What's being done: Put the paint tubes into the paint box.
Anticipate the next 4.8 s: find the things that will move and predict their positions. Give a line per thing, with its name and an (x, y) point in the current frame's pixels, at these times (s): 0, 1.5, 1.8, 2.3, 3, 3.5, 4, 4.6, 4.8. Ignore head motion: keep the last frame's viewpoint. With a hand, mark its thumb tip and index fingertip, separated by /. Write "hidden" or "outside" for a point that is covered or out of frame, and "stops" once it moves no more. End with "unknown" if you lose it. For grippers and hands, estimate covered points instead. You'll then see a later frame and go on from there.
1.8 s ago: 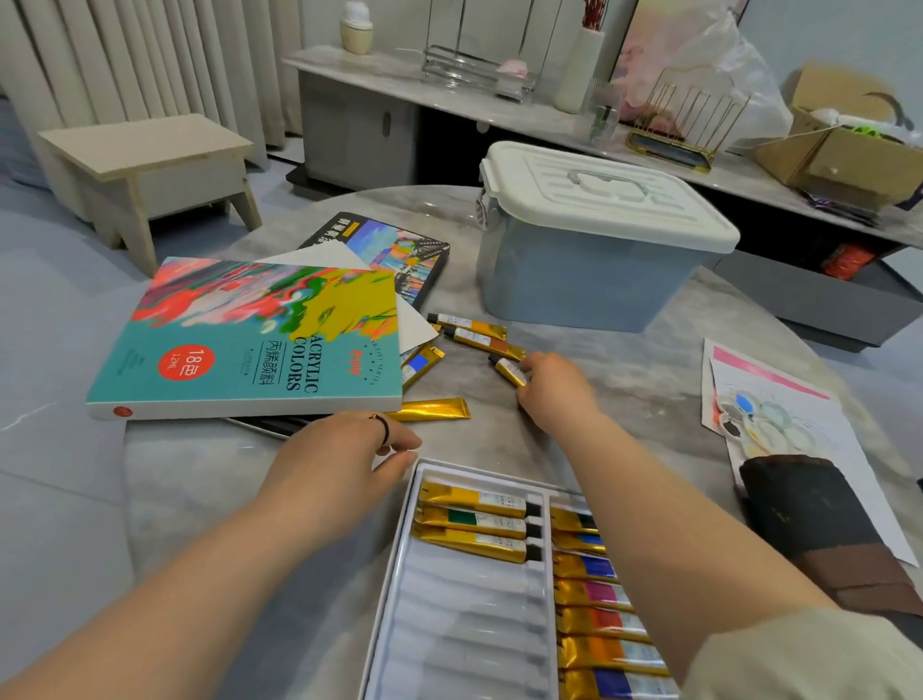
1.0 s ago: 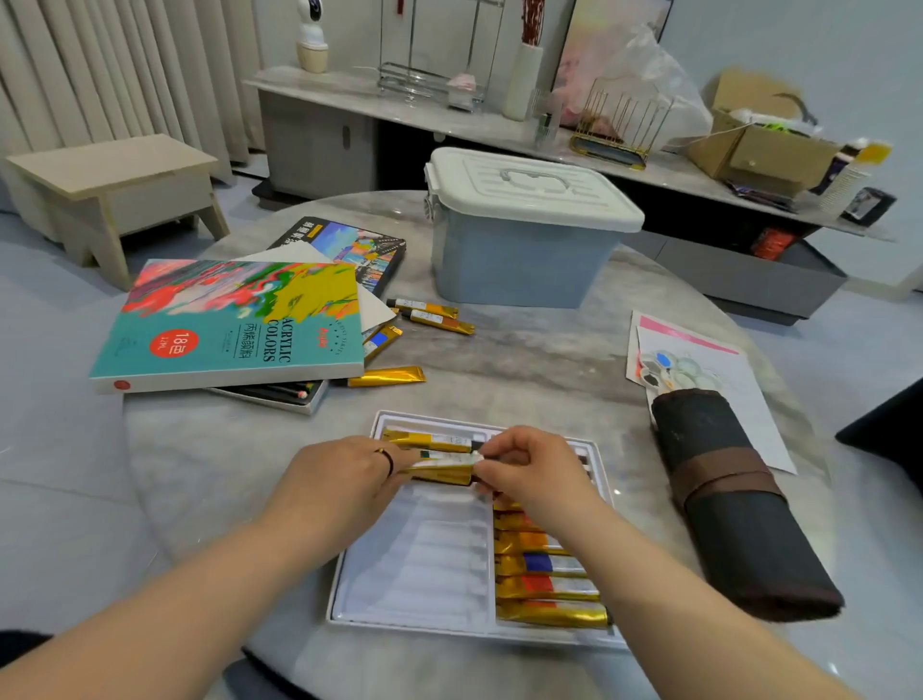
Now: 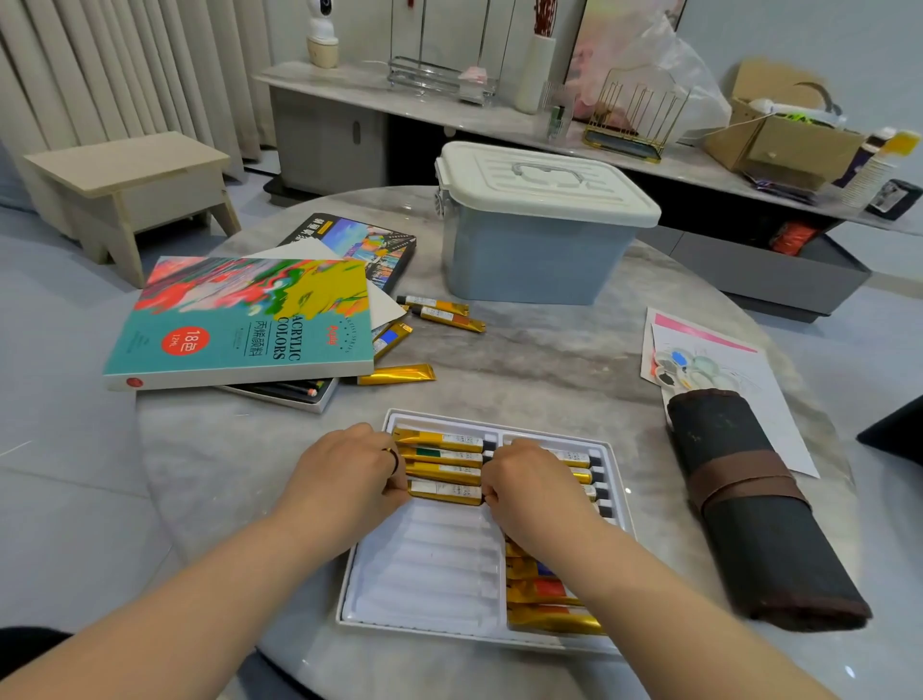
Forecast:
gold paint tube, green label: (392, 375) (458, 415) (450, 453) (446, 512) (436, 508) stops
gold paint tube, blue label: (388, 341) (388, 341) (388, 341) (388, 341) (388, 341) (388, 340) (414, 358) (440, 480) (436, 500)
left hand: (425, 466)/(422, 462) (433, 436)/(432, 377) (444, 451)/(440, 433) (393, 598)/(393, 555) (429, 464)/(424, 451) (348, 370)/(359, 373) (351, 377)/(362, 373) (433, 477)/(448, 451) (427, 502)/(440, 459)
right hand: (499, 475)/(481, 479) (440, 428)/(455, 415) (472, 463)/(475, 457) (485, 489)/(471, 488) (494, 479)/(483, 499) (411, 342)/(389, 327) (423, 365)/(420, 360) (446, 482)/(439, 473) (455, 499)/(439, 481)

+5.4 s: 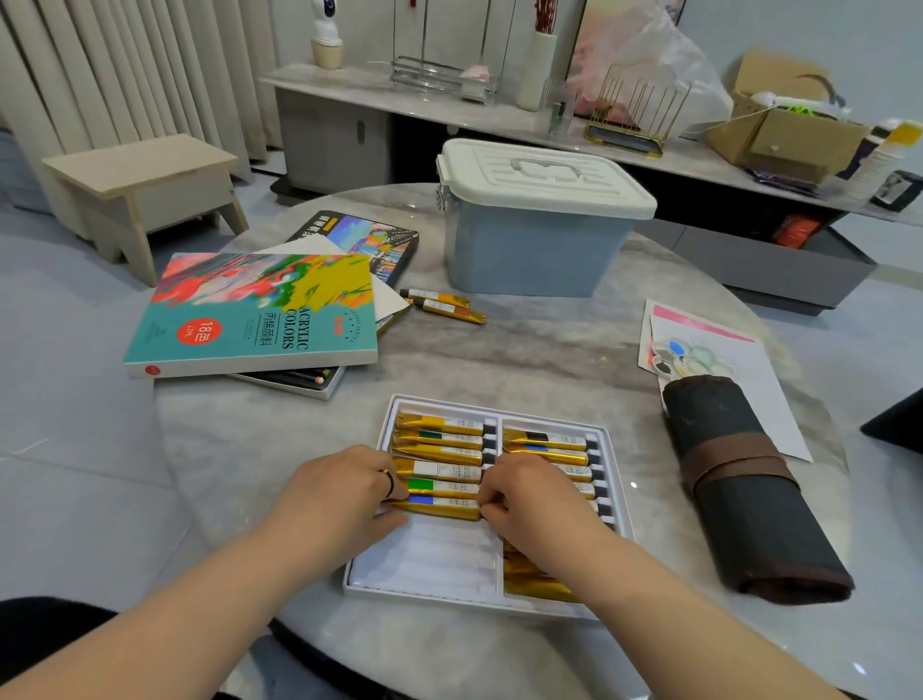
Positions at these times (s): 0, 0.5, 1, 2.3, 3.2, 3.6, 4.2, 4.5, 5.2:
gold paint tube, brown label: (450, 310) (450, 310) (450, 310) (434, 474) (441, 527) (440, 526) (436, 521) stops
left hand: (419, 541)/(416, 512) (425, 488)/(423, 475) (387, 371)/(399, 369) (422, 487)/(427, 495) (405, 548)/(400, 559) (382, 607)/(395, 563) (427, 572)/(434, 520) (433, 500)/(443, 468) (390, 403)/(405, 394)
right hand: (479, 481)/(462, 483) (487, 490)/(471, 497) (474, 346)/(461, 332) (470, 442)/(466, 459) (471, 526)/(465, 516) (471, 515)/(467, 493) (482, 498)/(473, 503) (492, 515)/(474, 506) (499, 415)/(492, 422)

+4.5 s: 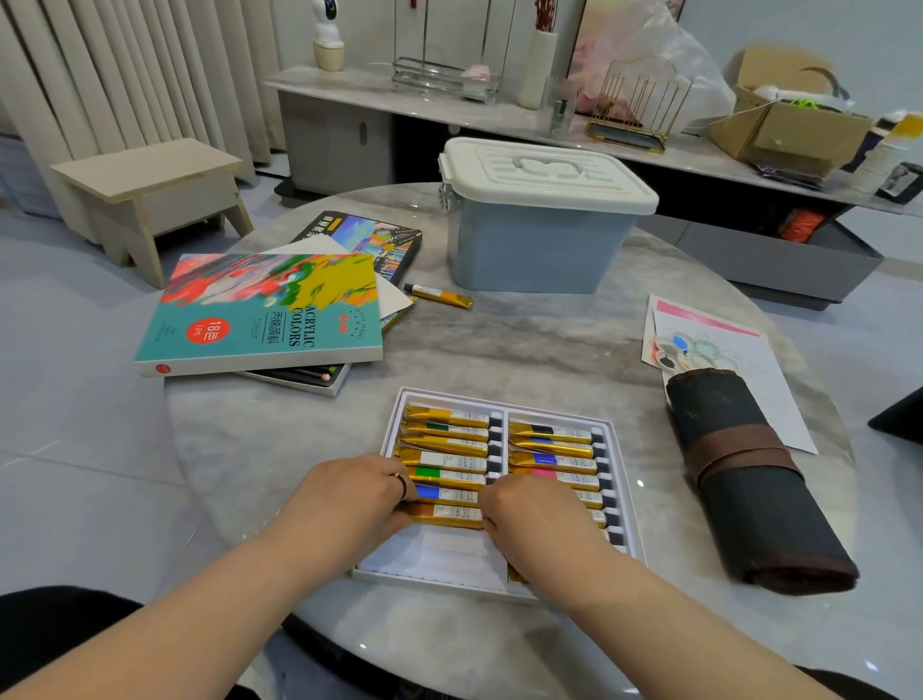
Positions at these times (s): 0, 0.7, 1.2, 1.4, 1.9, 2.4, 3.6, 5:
gold paint tube, ochre label: (440, 296) (440, 296) (423, 291) (428, 301) (423, 371) (446, 505) (444, 532) (437, 531)
left hand: (439, 492)/(448, 461) (396, 398)/(411, 389) (353, 340)/(369, 335) (349, 344)/(363, 339) (423, 381)/(432, 335) (443, 494)/(466, 451) (445, 544)/(448, 522) (333, 346)/(348, 339)
right hand: (497, 507)/(479, 499) (503, 409)/(497, 416) (439, 293)/(432, 290) (439, 299)/(436, 294) (409, 367)/(406, 371) (465, 508)/(477, 506) (483, 506)/(471, 515) (407, 335)/(401, 289)

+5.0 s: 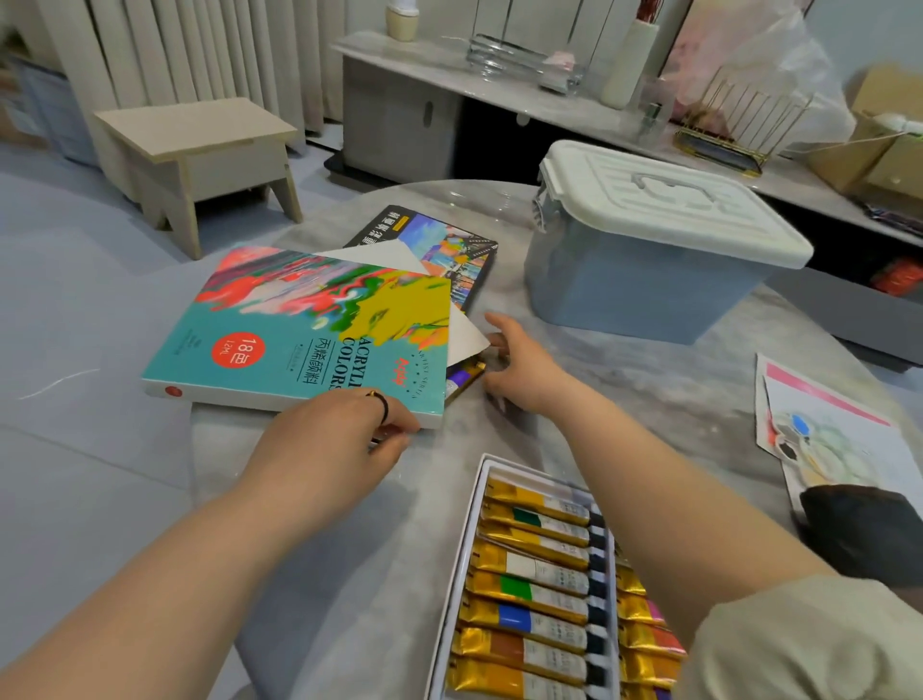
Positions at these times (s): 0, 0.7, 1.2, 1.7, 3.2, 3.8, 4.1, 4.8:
gold paint tube, purple label: (461, 378) (453, 398) (542, 489) (538, 667) outside outside stops
left hand: (413, 407)/(428, 394) (384, 397)/(402, 388) (473, 482)/(495, 402) (503, 664)/(504, 668) outside/(496, 684) (495, 653)/(495, 655) (517, 595)/(515, 496) (382, 426)/(358, 365)
right hand: (484, 379)/(480, 319) (467, 394)/(444, 366) (522, 481)/(491, 463) (558, 682)/(529, 599) outside (707, 609)/(680, 592) (608, 606)/(626, 518) (762, 607)/(774, 574)

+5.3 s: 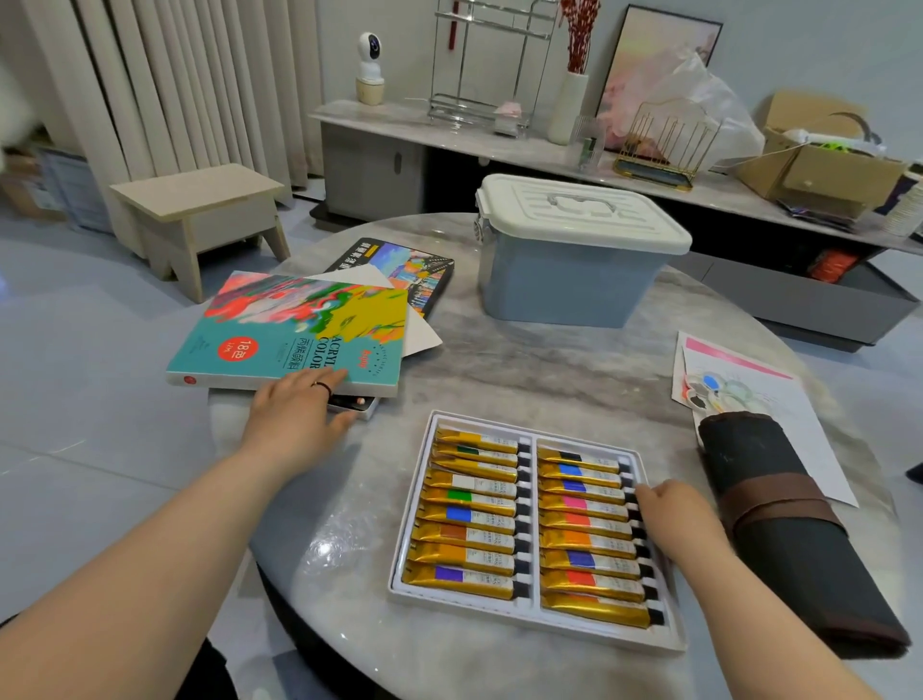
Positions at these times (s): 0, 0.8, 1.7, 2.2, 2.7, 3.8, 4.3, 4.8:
gold paint tube, white label: (476, 485) (476, 485) (284, 388) (174, 356) (236, 343) (393, 338) (389, 356) (383, 361)
gold paint tube, green label: (473, 501) (473, 501) (276, 408) (170, 371) (234, 359) (396, 352) (387, 369) (378, 375)
gold paint tube, blue label: (470, 518) (470, 518) (272, 429) (178, 392) (239, 378) (396, 369) (381, 387) (371, 391)
gold paint tube, brown label: (469, 537) (469, 537) (269, 450) (180, 411) (240, 397) (399, 386) (381, 405) (371, 409)
gold paint tube, ochre label: (467, 559) (467, 559) (268, 474) (184, 431) (242, 418) (402, 405) (379, 424) (369, 428)
gold paint tube, purple label: (464, 580) (464, 580) (267, 502) (189, 454) (248, 440) (404, 425) (378, 445) (365, 450)
white plastic paint tray: (535, 522) (535, 522) (352, 414) (247, 363) (308, 356) (463, 353) (453, 379) (444, 384)
teal acrylic paint box: (298, 331) (307, 320) (307, 320) (307, 320) (535, 321) (689, 351) (701, 374) (697, 376)
left hand: (358, 399)/(346, 354) (460, 446)/(445, 414) (237, 371)/(250, 405) (129, 352)/(148, 378) (190, 336)/(215, 364) (356, 329)/(375, 346) (351, 339)/(367, 370) (348, 351)/(361, 373)
right hand: (635, 482)/(638, 501) (674, 466)/(669, 474) (527, 409)/(517, 415) (418, 405)/(398, 406) (648, 371)/(628, 359) (802, 419)/(788, 410) (814, 430)/(807, 422) (800, 426)/(798, 417)

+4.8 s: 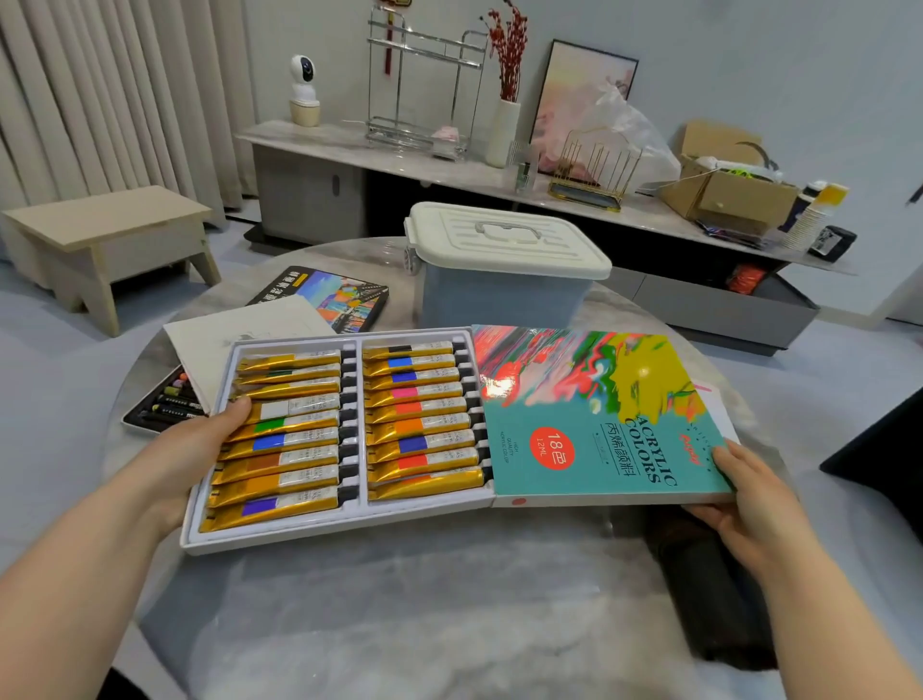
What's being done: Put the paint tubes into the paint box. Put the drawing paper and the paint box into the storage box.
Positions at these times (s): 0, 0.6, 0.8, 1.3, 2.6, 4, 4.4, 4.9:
gold paint tube, white label: (296, 407) (303, 419) (299, 412) (305, 425) hidden hidden hidden hidden
gold paint tube, green label: (288, 423) (294, 436) (291, 428) (293, 443) hidden hidden hidden hidden
gold paint tube, blue label: (283, 440) (287, 454) (283, 447) (286, 462) hidden hidden hidden hidden
gold paint tube, brown label: (281, 460) (281, 474) (279, 468) (278, 483) hidden hidden hidden hidden
gold paint tube, ochre label: (278, 482) (276, 496) (275, 489) (272, 507) hidden hidden hidden hidden
gold paint tube, purple label: (275, 507) (272, 521) (270, 514) (264, 532) hidden hidden hidden hidden
white plastic paint tray: (358, 430) (362, 444) (361, 436) (362, 452) hidden hidden hidden hidden
teal acrylic paint box: (598, 416) (615, 439) (617, 432) (606, 453) (437, 479) (482, 475) stops
drawing paper with pink stripe: (717, 411) (717, 411) (717, 411) (717, 411) (717, 411) (717, 411) (710, 396) (695, 391)
flower-shaped paint palette: (652, 415) (652, 415) (652, 415) (652, 415) (652, 415) (652, 415) (652, 415) (624, 419)
left hand: (257, 397)/(273, 420) (264, 407)/(276, 440) (260, 401)/(276, 433) (263, 410)/(277, 446) (355, 462)/(367, 475) (569, 425)/(562, 440) (609, 393)/(591, 385) (607, 406)/(577, 390)
right hand: (709, 446)/(704, 439) (720, 450)/(710, 446) (716, 459)/(703, 455) (701, 453)/(681, 452) (537, 472)/(523, 446) (735, 453)/(748, 456) (703, 449)/(737, 451) (691, 427)/(694, 428)

